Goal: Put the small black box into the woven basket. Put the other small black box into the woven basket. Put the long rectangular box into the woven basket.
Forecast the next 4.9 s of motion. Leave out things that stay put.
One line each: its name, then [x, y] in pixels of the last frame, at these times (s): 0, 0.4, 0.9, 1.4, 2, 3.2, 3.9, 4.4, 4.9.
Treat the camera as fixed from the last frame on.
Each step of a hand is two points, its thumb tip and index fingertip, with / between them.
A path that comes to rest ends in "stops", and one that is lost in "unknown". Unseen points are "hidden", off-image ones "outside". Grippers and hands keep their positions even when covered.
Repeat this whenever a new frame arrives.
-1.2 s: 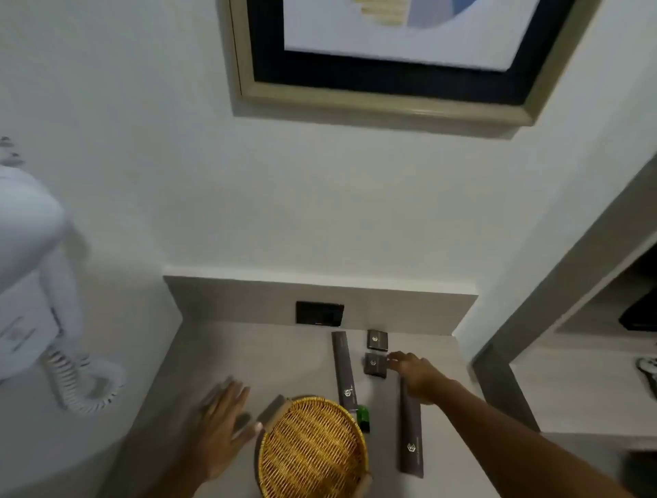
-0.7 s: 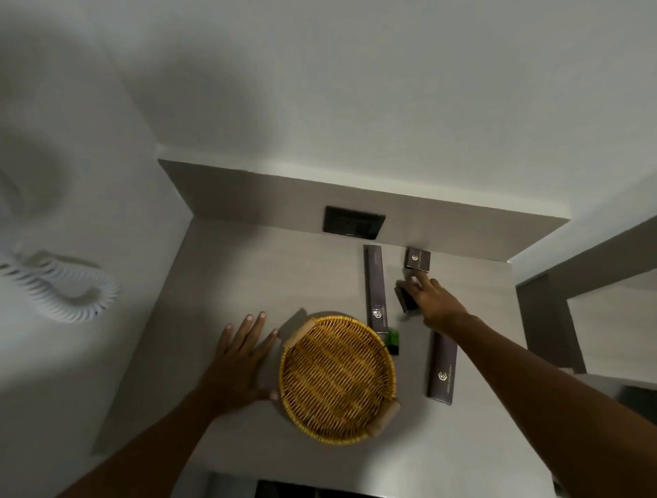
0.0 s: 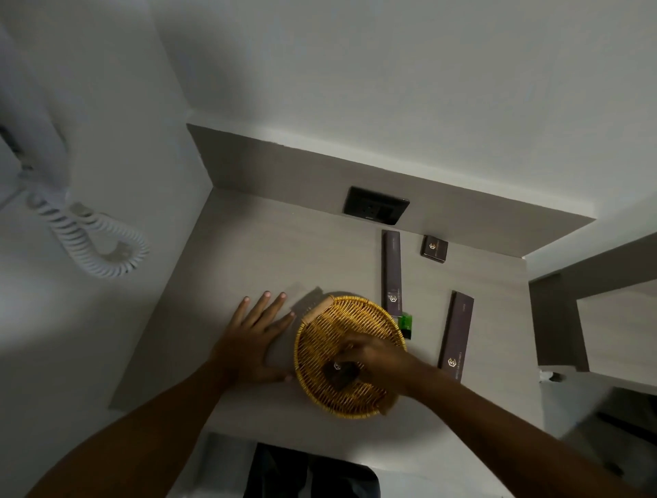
small black box: [340, 372] [323, 375] stops
small black box: [434, 249] [434, 249] [434, 249] [434, 249] [428, 243] [357, 349] [341, 352] stops
wide long brown box: [456, 336] [456, 336] [456, 336] [456, 336] [456, 336] [456, 336] [456, 336] [457, 331] [435, 331]
right hand: [357, 367]/[334, 350] [342, 374]/[321, 338] [331, 382]/[319, 346] [323, 388]/[320, 352] [444, 271]/[424, 242] [345, 372]/[355, 334] [335, 360]/[345, 333] [434, 353]/[469, 347] [466, 364]/[461, 334]

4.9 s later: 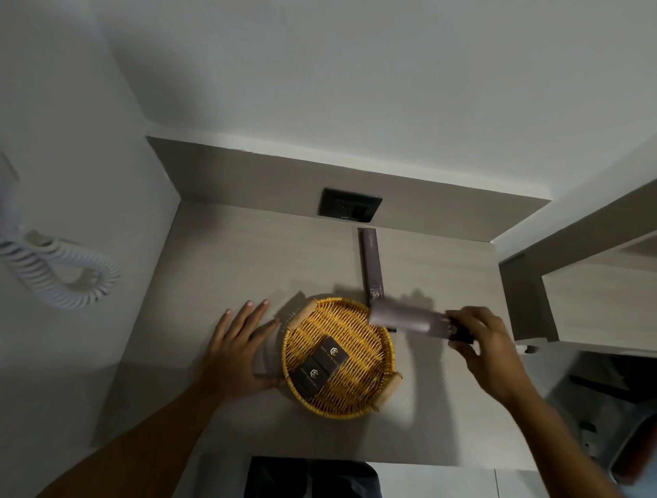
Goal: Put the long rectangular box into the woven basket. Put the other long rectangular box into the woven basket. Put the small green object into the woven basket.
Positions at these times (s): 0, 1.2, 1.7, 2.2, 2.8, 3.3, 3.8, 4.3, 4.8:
wide long brown box: [419, 321] [365, 373] stops
narrow long brown box: [371, 268] [368, 251] [352, 312] [321, 326] [326, 322] stops
small green bottle: [390, 319] [390, 319] [390, 319] [391, 319] [391, 319] [365, 329] [361, 332] stops
left hand: [287, 380]/[276, 321] [288, 380]/[277, 320] [287, 379]/[275, 320] [286, 377]/[277, 318] [288, 378]/[276, 319] [287, 378]/[277, 319] [286, 379]/[277, 316] [300, 328]/[285, 304] [303, 338]/[292, 350]
right hand: [451, 349]/[443, 320] [389, 279]/[392, 270] [390, 302]/[374, 287] [351, 302]/[332, 286] [397, 330]/[386, 314] [366, 343]/[363, 325] [359, 340]/[361, 322] [381, 393]/[399, 394] [394, 379]/[403, 368]

